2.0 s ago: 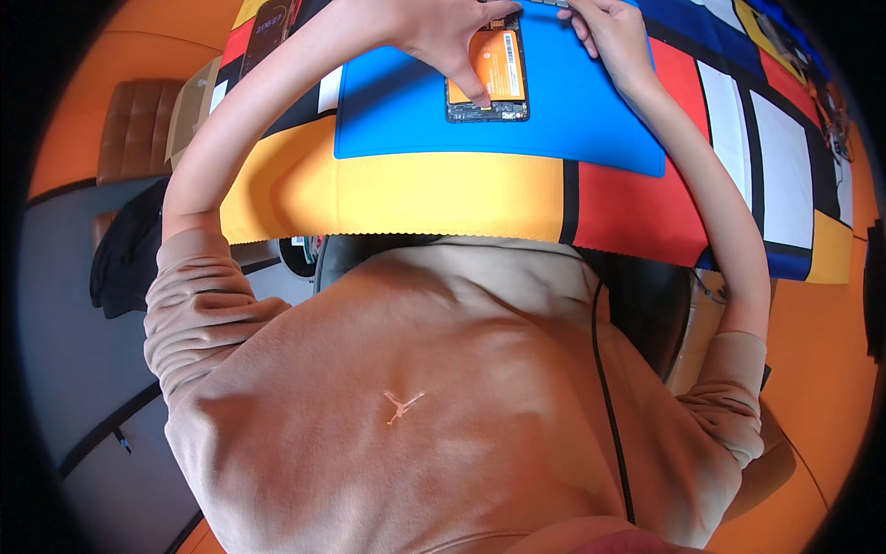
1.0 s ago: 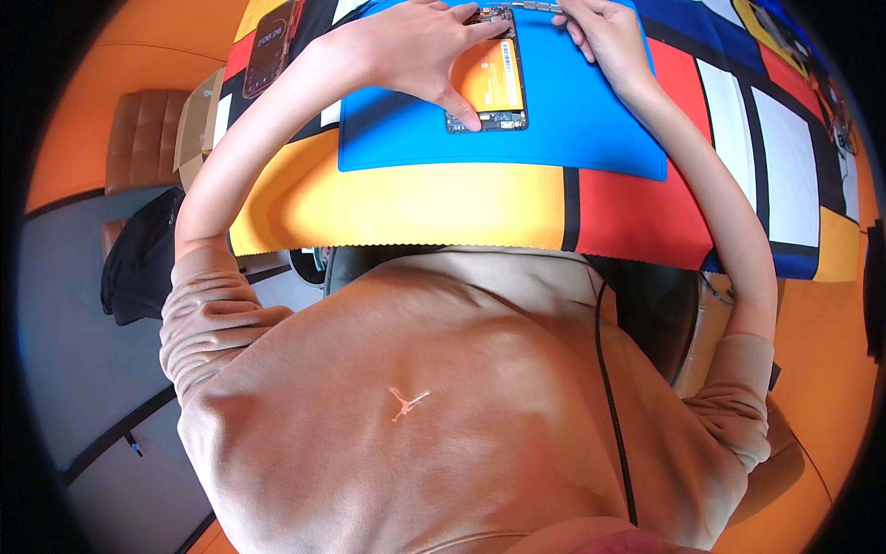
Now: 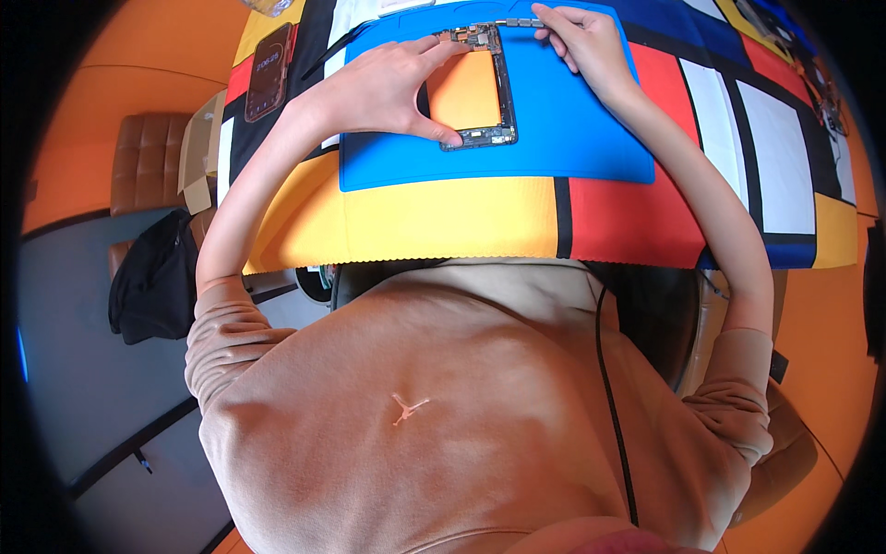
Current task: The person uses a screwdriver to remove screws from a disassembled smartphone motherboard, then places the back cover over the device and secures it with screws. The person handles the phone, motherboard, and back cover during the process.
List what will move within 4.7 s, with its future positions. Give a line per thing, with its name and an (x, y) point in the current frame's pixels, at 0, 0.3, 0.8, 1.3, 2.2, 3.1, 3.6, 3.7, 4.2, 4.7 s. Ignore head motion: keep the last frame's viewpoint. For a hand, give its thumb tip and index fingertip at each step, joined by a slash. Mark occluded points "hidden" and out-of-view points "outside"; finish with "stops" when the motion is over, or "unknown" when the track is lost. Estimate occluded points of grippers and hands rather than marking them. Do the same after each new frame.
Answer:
metal precision screwdriver: (526, 22) (525, 22) (524, 22) (525, 17) (485, 16) (492, 14) (513, 11) (528, 3) outside outside
white Mi phone back cover: hidden hidden hidden hidden hidden hidden outside outside outside (396, 41)
left hand: (452, 140)/(463, 42) (465, 101)/(444, 63) (417, 77)/(431, 59) (433, 105)/(428, 88) (457, 127)/(435, 36) (468, 130)/(495, 19) (466, 131)/(493, 27) (463, 97)/(482, 16) outside (390, 43)/(407, 46)
right hand: (536, 12)/(537, 41) (535, 12)/(538, 42) (534, 12)/(536, 41) (537, 8)/(535, 35) (513, 25)/(490, 16) (520, 23)/(498, 16) (532, 10)/(509, 4) (548, 3)/outside outside outside

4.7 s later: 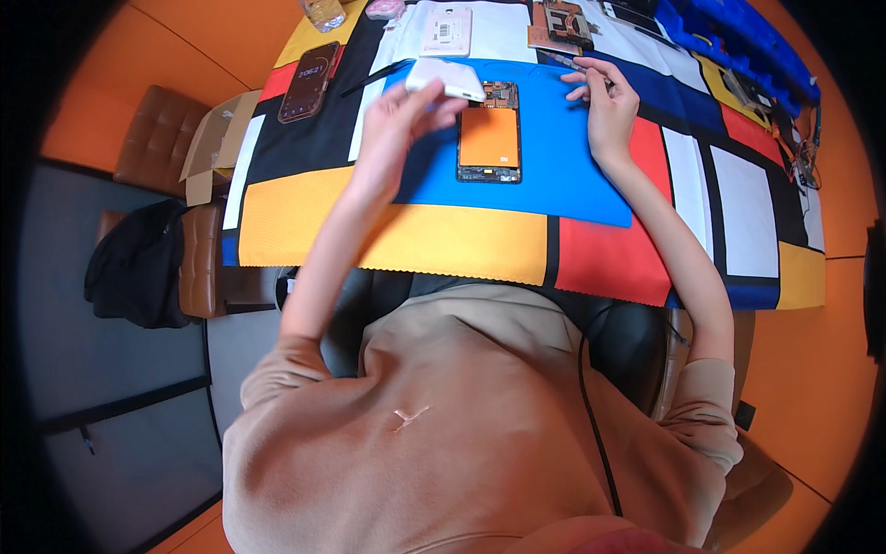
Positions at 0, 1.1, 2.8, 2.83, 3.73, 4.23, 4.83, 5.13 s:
metal precision screwdriver: (570, 64) (549, 61) hidden hidden (487, 115) (485, 120) (517, 87) (513, 94)
opened black smartphone body: (489, 132) (489, 132) (489, 132) (489, 132) (487, 175) hidden hidden hidden
white Mi phone back cover: (446, 79) (494, 133) (489, 127) (489, 126) (490, 135) (491, 139) (495, 142) (497, 143)
left hand: (437, 80)/(446, 88) (532, 189)/(500, 110) (485, 114)/(481, 80) (488, 102)/(483, 76) (502, 94)/(490, 71) stops
right hand: (588, 68)/(573, 60) (561, 77)/(548, 58) (553, 80)/(535, 59) (562, 78)/(544, 56) (495, 179)/(471, 129) (496, 182)/(470, 136) (524, 135)/(496, 91) (531, 143)/(493, 96)

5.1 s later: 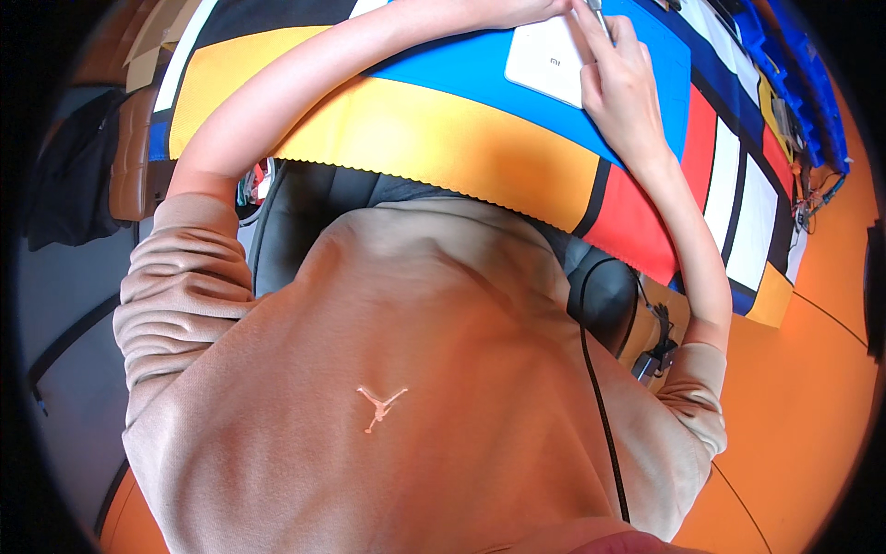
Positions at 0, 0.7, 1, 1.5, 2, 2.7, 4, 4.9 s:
metal precision screwdriver: (598, 11) (639, 0) (627, 2) (594, 14) (580, 21) (528, 21) (631, 19) (634, 21)
white Mi phone back cover: (552, 53) (552, 43) (551, 40) (540, 40) (536, 60) (547, 44) outside outside
phone frame with orange flex cable: hidden outside outside outside outside outside outside (632, 1)
left hand: (559, 1)/outside (562, 1)/outside (574, 5)/outside (584, 17)/outside (587, 19)/outside outside (664, 6)/outside (678, 11)/outside
right hand: (592, 68)/(575, 3) (612, 54)/outside (601, 57)/outside (578, 67)/(584, 13) (568, 71)/(576, 20) (517, 95)/(526, 28) (617, 74)/(630, 20) (613, 70)/(629, 14)

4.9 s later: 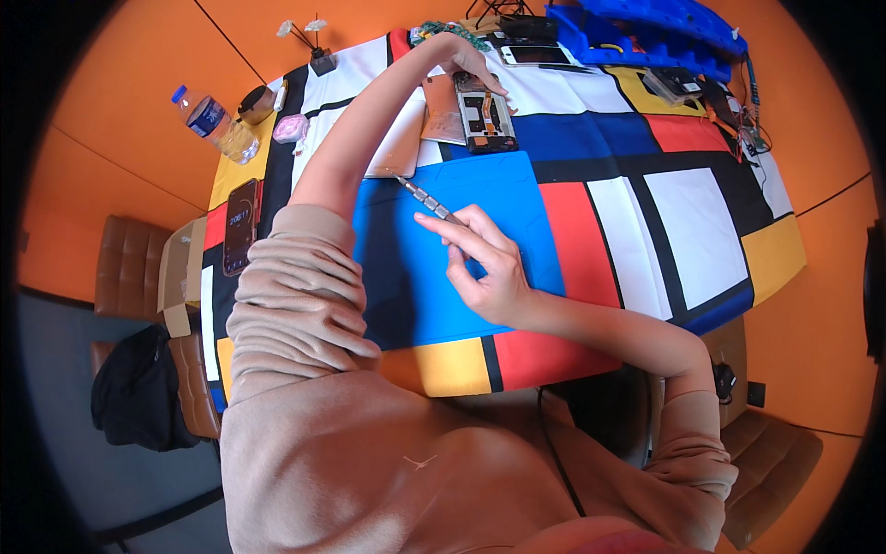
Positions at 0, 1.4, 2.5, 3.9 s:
metal precision screwdriver: (435, 206) (518, 96) (432, 200) (447, 154)
phone frame with orange flex cable: (486, 116) (434, 230) (458, 246) (443, 262)
left hand: (509, 100)/(488, 95) (406, 192)/(426, 167) (412, 214)/(432, 182) (402, 203)/(416, 206)
right hand: (453, 254)/(419, 216) (521, 130)/(516, 104) (444, 217)/(433, 207) (451, 187)/(446, 180)

